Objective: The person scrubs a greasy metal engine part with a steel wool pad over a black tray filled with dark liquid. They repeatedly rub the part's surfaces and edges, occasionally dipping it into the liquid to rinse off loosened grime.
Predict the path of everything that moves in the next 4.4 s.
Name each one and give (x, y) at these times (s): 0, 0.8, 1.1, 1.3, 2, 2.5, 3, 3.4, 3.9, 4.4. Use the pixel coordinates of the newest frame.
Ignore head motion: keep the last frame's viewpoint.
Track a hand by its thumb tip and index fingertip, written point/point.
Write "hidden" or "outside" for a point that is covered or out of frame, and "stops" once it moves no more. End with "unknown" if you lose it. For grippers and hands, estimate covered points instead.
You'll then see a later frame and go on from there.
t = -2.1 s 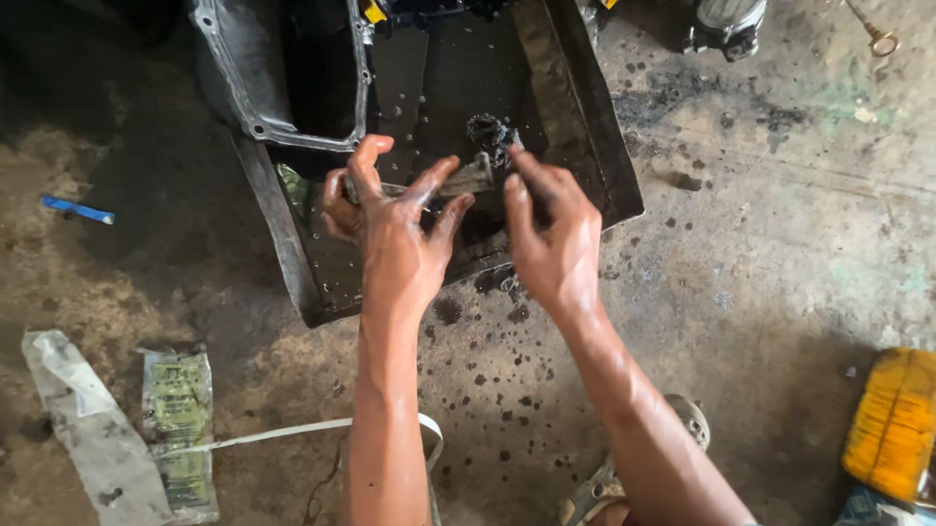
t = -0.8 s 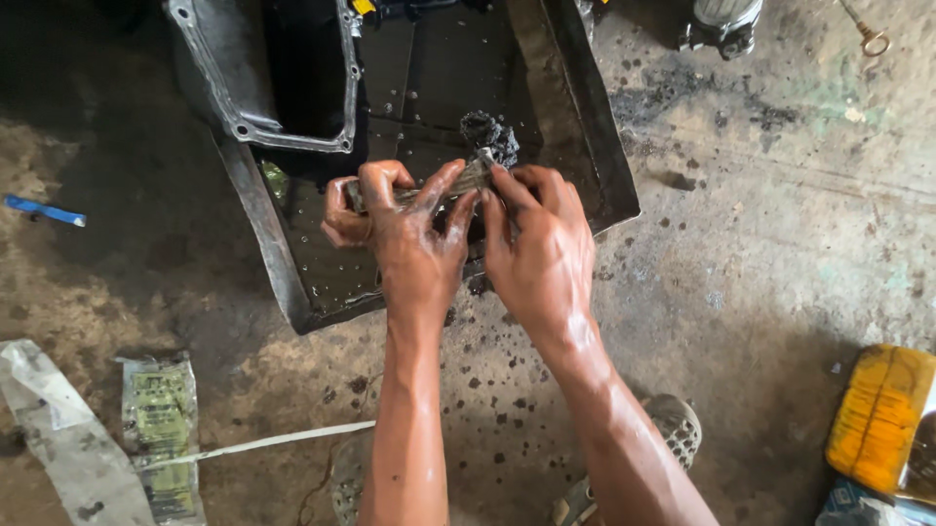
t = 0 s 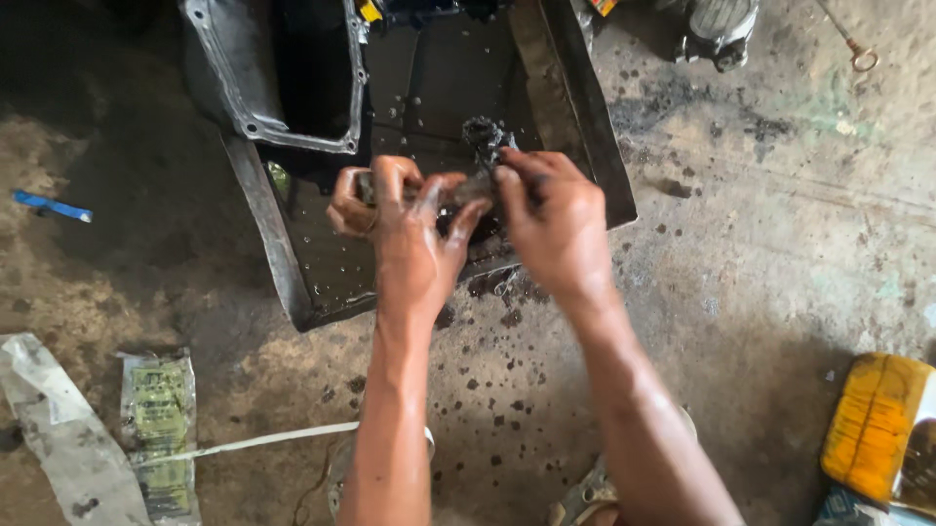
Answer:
greasy cast metal engine bracket: (421, 190) (388, 204) (380, 185) (378, 197) (406, 178) (440, 83) outside outside outside outside
flat black scraper blade: (512, 168) (460, 251) (460, 257) (441, 258) (426, 239) (499, 163) (719, 167) (626, 193) (768, 120) (683, 159)
left hand: (480, 213)/(461, 193) (407, 273)/(411, 250) (401, 256)/(403, 232) (398, 208)/(380, 159) (342, 210)/(412, 221) (402, 131)/(488, 108) (481, 60)/(550, 37) (533, 27)/(637, 15) outside (474, 7)/outside
right hand: (508, 176)/(510, 157) (473, 242)/(453, 240) (464, 251)/(452, 254) (447, 246)/(418, 243) (419, 247)/(408, 246) (493, 198)/(478, 188) (740, 238)/(671, 199) (635, 216)/(591, 193) (736, 174)/(688, 138) (651, 194)/(637, 157)

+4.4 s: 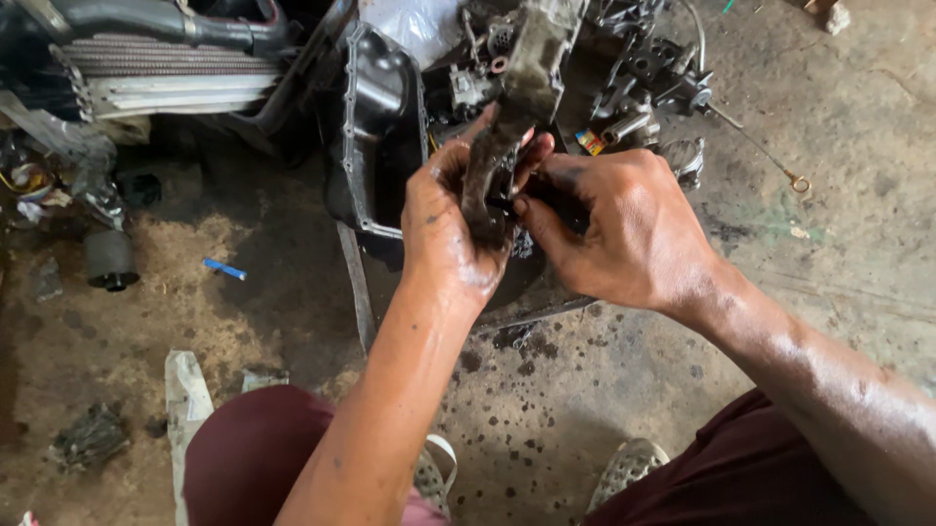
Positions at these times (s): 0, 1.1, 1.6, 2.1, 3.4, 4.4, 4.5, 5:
greasy cast metal engine bracket: (515, 124) (506, 121) (506, 112) (501, 107) (518, 112) (504, 117) stops
flat black scraper blade: (548, 197) (532, 196) (541, 166) (527, 192) (566, 154) (542, 195) (528, 213) (528, 206)
left hand: (471, 149)/(503, 101) (461, 153)/(487, 137) (467, 138)/(492, 129) (464, 149)/(486, 128) (473, 157)/(496, 104) (465, 165)/(488, 114) (454, 163)/(481, 127) (470, 158)/(498, 153)
right hand: (535, 210)/(533, 199) (527, 206)/(522, 195) (543, 172)/(539, 157) (517, 187)/(518, 175) (542, 164)/(545, 178) (528, 214)/(520, 207) (503, 229)/(509, 217) (524, 221)/(512, 219)

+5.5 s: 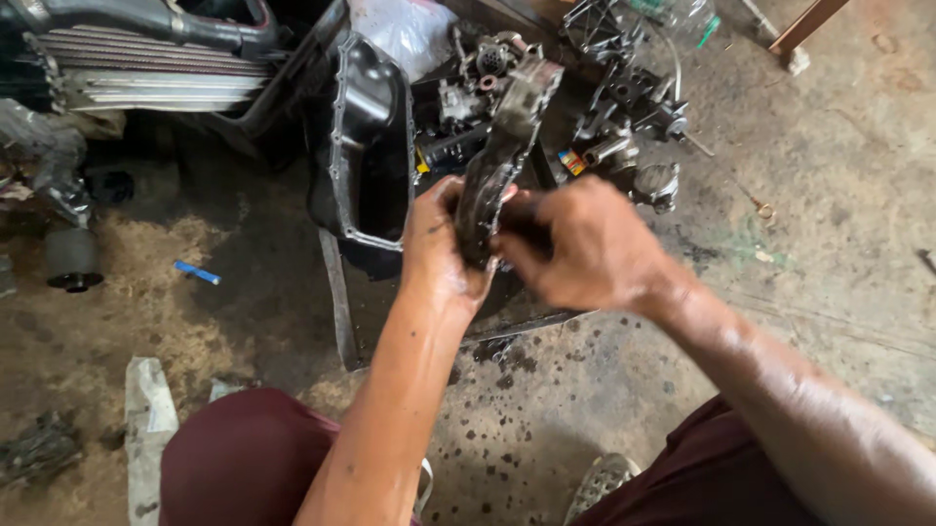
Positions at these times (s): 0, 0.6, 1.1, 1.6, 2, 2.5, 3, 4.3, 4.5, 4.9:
greasy cast metal engine bracket: (505, 153) (499, 158) (503, 159) (515, 140) (507, 149) (502, 152) (496, 149) (493, 162) (479, 151) (483, 162)
flat black scraper blade: (522, 226) (517, 229) (519, 214) (523, 211) (521, 212) (518, 225) (562, 189) (532, 239) (554, 196) (555, 201)
left hand: (470, 179)/(483, 181) (477, 189)/(481, 184) (468, 187)/(478, 191) (470, 173)/(492, 148) (462, 180)/(474, 184) (462, 178)/(486, 171) (457, 172)/(494, 157) (445, 193)/(497, 174) (411, 173)/(486, 164) (361, 182)/(488, 156)
right hand: (516, 240)/(498, 233) (500, 245)/(502, 234) (507, 225)/(504, 224) (511, 225)/(515, 229) (509, 221)/(511, 236) (514, 244)/(525, 265) (534, 193)/(533, 209) (514, 222)/(510, 245) (535, 202)/(535, 208) (537, 209)/(537, 190)

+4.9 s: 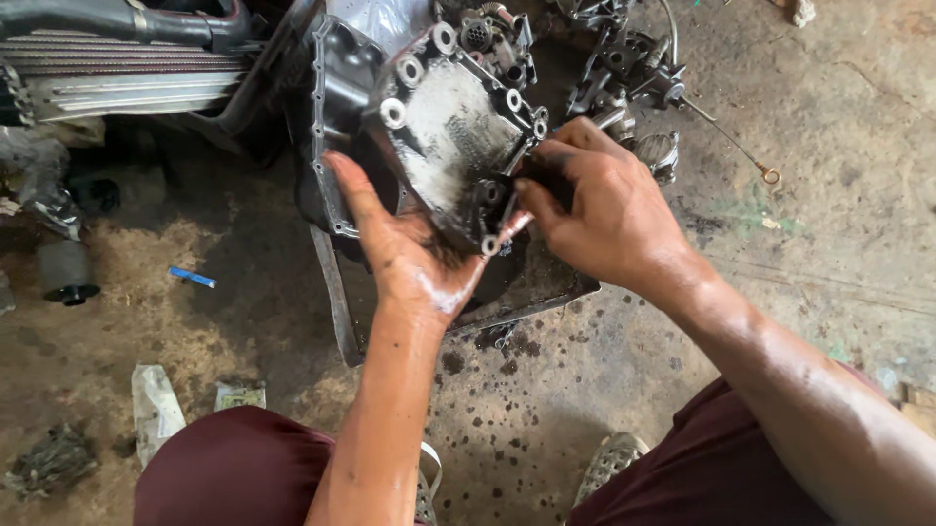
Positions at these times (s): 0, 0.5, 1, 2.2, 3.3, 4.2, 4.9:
flat black scraper blade: (541, 178) (563, 145) (549, 138) (521, 148) (532, 136) (518, 148) (515, 165)
left hand: (328, 169)/(466, 132) (367, 157)/(464, 136) (357, 166)/(408, 152) (347, 187)/(434, 129) (339, 180)/(442, 145) (364, 177)/(411, 158) (367, 151)/(404, 146)
right hand: (522, 188)/(522, 167) (554, 160)/(554, 97) (541, 155)/(553, 105) (509, 170)/(516, 82) (526, 158)/(545, 79) (516, 177)/(516, 96) (517, 186)/(513, 108)

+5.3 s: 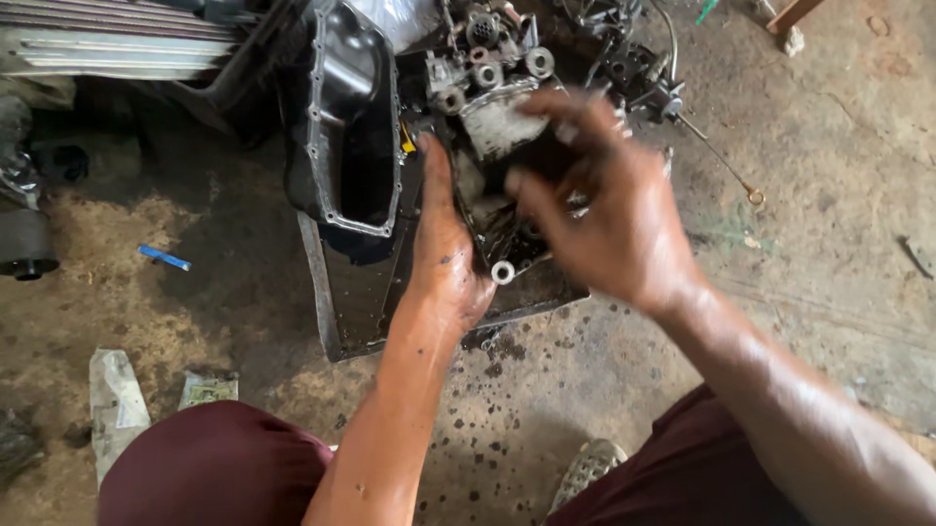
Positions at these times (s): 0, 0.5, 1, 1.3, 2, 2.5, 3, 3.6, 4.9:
greasy cast metal engine bracket: (505, 153) (530, 166) (529, 173) (526, 168) (523, 168) (529, 173) (541, 184) (536, 171) (539, 179)
flat black scraper blade: (534, 158) (552, 160) (539, 187) (533, 188) (533, 179) (545, 166) (549, 152) (546, 184) (556, 155)
left hand: (422, 137)/(509, 131) (446, 142)/(527, 147) (451, 151)/(483, 140) (447, 144)/(494, 143) (445, 146)/(501, 147) (453, 142)/(516, 146) (467, 145)/(534, 157) (469, 139)/(541, 155) (475, 151)/(535, 163)
right hand: (526, 176)/(529, 111) (549, 183)/(557, 110) (548, 201)/(541, 135) (533, 204)/(534, 145) (526, 193)/(538, 132) (540, 179)/(555, 125) (544, 171)/(575, 123) (534, 197)/(548, 170) (549, 158)/(556, 148)

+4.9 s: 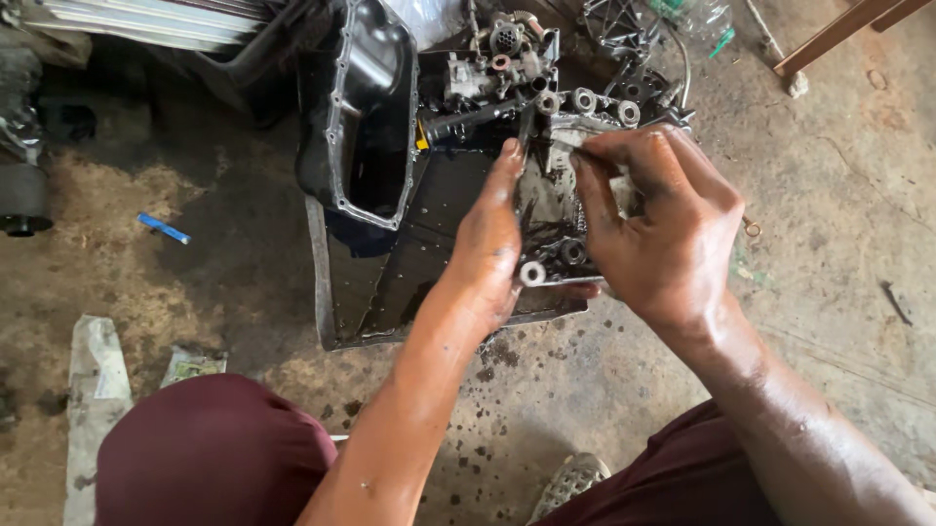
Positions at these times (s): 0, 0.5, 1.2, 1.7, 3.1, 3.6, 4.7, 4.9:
greasy cast metal engine bracket: (567, 187) (572, 172) (554, 173) (550, 196) (536, 175) (543, 191) (581, 231) (575, 242)
flat black scraper blade: (600, 164) (597, 195) (593, 226) (636, 178) (579, 187) (658, 115) (596, 144) (638, 157)
left hand: (509, 152)/(563, 171) (500, 156)/(505, 133) (500, 155)/(526, 173) (500, 170)/(528, 183) (524, 147)/(523, 152) (513, 147)/(508, 159) (641, 341)/(527, 118) (622, 330)/(544, 119)
right hand: (592, 167)/(601, 157) (577, 173)/(575, 172) (567, 195)/(565, 195) (612, 153)/(620, 156) (562, 165)/(565, 151) (649, 123)/(642, 127) (584, 160)/(566, 147) (614, 163)/(602, 171)

